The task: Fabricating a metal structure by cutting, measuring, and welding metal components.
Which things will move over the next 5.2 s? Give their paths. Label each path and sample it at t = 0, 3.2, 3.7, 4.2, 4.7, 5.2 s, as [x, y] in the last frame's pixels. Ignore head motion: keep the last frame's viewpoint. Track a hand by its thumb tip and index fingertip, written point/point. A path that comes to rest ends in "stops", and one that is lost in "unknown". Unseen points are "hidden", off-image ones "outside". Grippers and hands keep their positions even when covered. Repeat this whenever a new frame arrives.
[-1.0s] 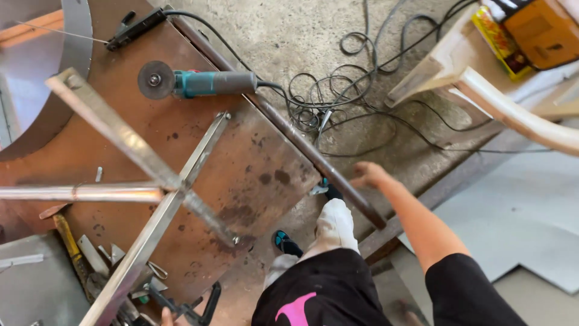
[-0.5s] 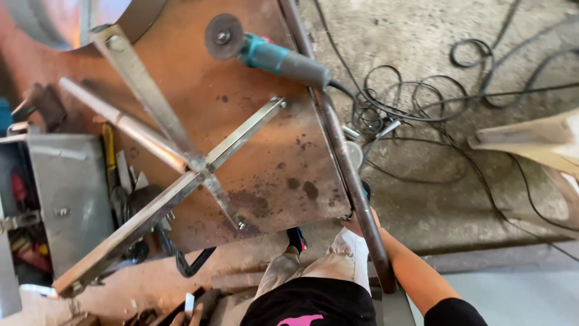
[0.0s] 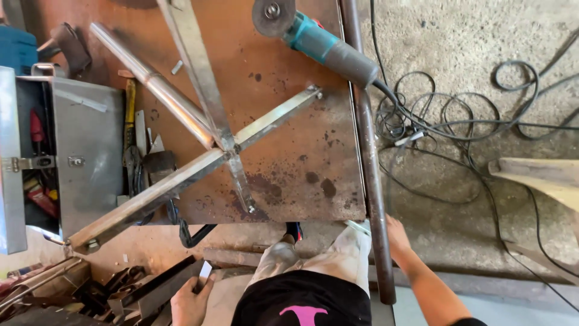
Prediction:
short flat metal strip: [204, 272] [177, 279] [131, 236] [135, 225] [147, 221] [162, 215]
metal welding ground clamp: [359, 226] [304, 140] stops
left hand: [213, 277]/[206, 286] [180, 284]/[166, 286] [129, 260]/[120, 245] [132, 248]/[135, 227] [147, 247]/[152, 229] [163, 235]/[163, 216]

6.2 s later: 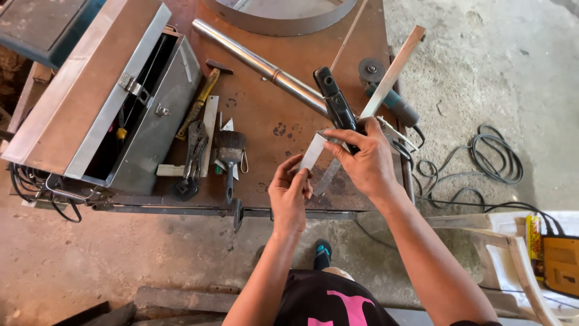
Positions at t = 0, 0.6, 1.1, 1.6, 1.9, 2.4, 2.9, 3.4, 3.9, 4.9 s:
black electrode holder with welding rod: [338, 107] [333, 107] [409, 139] [474, 243] [450, 263] [430, 252] [423, 245] stops
left hand: [304, 170]/[301, 158] [316, 167]/[304, 152] [316, 165]/[305, 152] [311, 166]/[301, 148] stops
right hand: [327, 150]/[329, 132] [327, 147]/[326, 133] [395, 176]/[416, 143] [462, 262]/[482, 232] [449, 287]/[469, 257] [431, 276]/[446, 244] [426, 270]/[440, 237] [425, 270]/[440, 235] stops

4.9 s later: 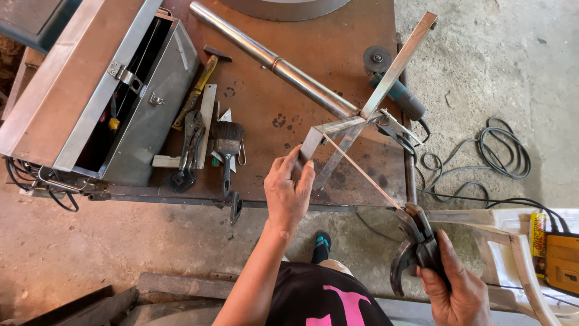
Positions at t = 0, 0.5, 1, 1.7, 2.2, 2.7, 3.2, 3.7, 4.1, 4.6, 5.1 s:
black electrode holder with welding rod: [425, 243] [429, 243] [429, 243] [431, 244] [429, 243] [430, 241] [446, 254] [430, 245] stops
right hand: [425, 272]/[444, 235] [430, 270]/[448, 235] [429, 272]/[447, 236] [433, 272]/[451, 235] [430, 272]/[448, 234] [431, 270]/[447, 232] [439, 274]/[457, 236] [432, 272]/[450, 237] [425, 269]/[442, 233] stops

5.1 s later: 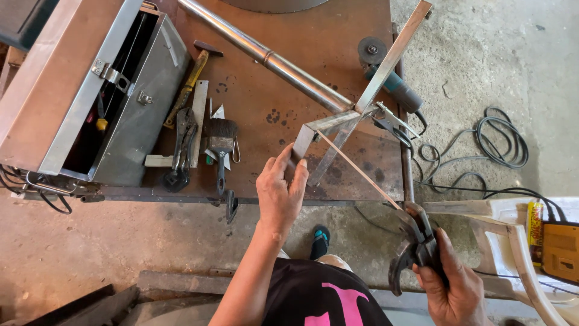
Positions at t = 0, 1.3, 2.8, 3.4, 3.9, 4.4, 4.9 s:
short flat metal strip: [302, 144] [301, 144] [300, 145] [301, 144] [338, 112] stops
black electrode holder with welding rod: [424, 242] [421, 242] [419, 241] [429, 242] [464, 227] hidden hidden
yellow-handled hammer: [190, 82] [190, 82] [190, 82] [190, 82] [190, 82] [210, 70] [196, 61]
left hand: [303, 162]/[293, 145] [301, 163]/[290, 154] [298, 170]/[284, 159] [299, 169]/[287, 158] [217, 135]/[209, 135] [211, 95]/[203, 93] [205, 89]/[194, 93]
right hand: [423, 267]/[439, 231] [421, 267]/[439, 231] [422, 266]/[439, 231] [426, 267]/[444, 231] [488, 205]/[470, 207] unknown

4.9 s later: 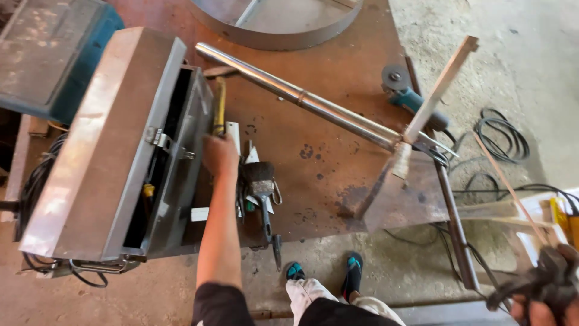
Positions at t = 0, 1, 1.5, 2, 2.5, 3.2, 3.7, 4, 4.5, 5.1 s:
short flat metal strip: [401, 161] [401, 161] [401, 161] [393, 218] [411, 240] [411, 240] [414, 224] [413, 221] [419, 218] [423, 206]
black electrode holder with welding rod: hidden [568, 275] [557, 273] [541, 272] [540, 276] [535, 283] [534, 285] [530, 296] [531, 297] [529, 279]
yellow-handled hammer: [220, 110] [375, 256] [360, 244] [351, 163] [327, 170] [293, 220] stops
left hand: [228, 136]/[216, 141] [387, 299]/[387, 299] [381, 295]/[376, 296] [400, 215]/[358, 215] [341, 223]/[329, 216] [338, 214]/[333, 203] [395, 222]/[369, 201] [391, 225]/[377, 212] [391, 222]/[378, 209] [391, 217]/[377, 206]

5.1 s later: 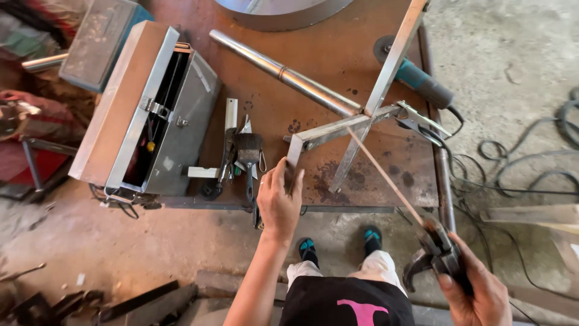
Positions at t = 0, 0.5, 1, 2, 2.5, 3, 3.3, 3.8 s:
short flat metal strip: [294, 154] [306, 158] [300, 172] [293, 170] [294, 169] [294, 170] [294, 166] [324, 161]
black electrode holder with welding rod: [445, 256] [467, 207] [458, 156] [435, 145] [433, 144] [434, 141] [502, 141] [527, 265]
left hand: [301, 171]/[284, 158] [300, 173]/[289, 161] [277, 178]/[297, 194] [278, 176]/[289, 192] [279, 176]/[290, 190] [280, 176]/[290, 192] [277, 172]/[287, 193] [297, 164]/[310, 183]
right hand: [441, 274]/[455, 238] [481, 228]/[475, 188] [495, 191]/[472, 144] [471, 179]/[447, 128] [472, 174]/[446, 124] [474, 172]/[447, 122] [528, 179]/[514, 133] [522, 284]/[548, 262]

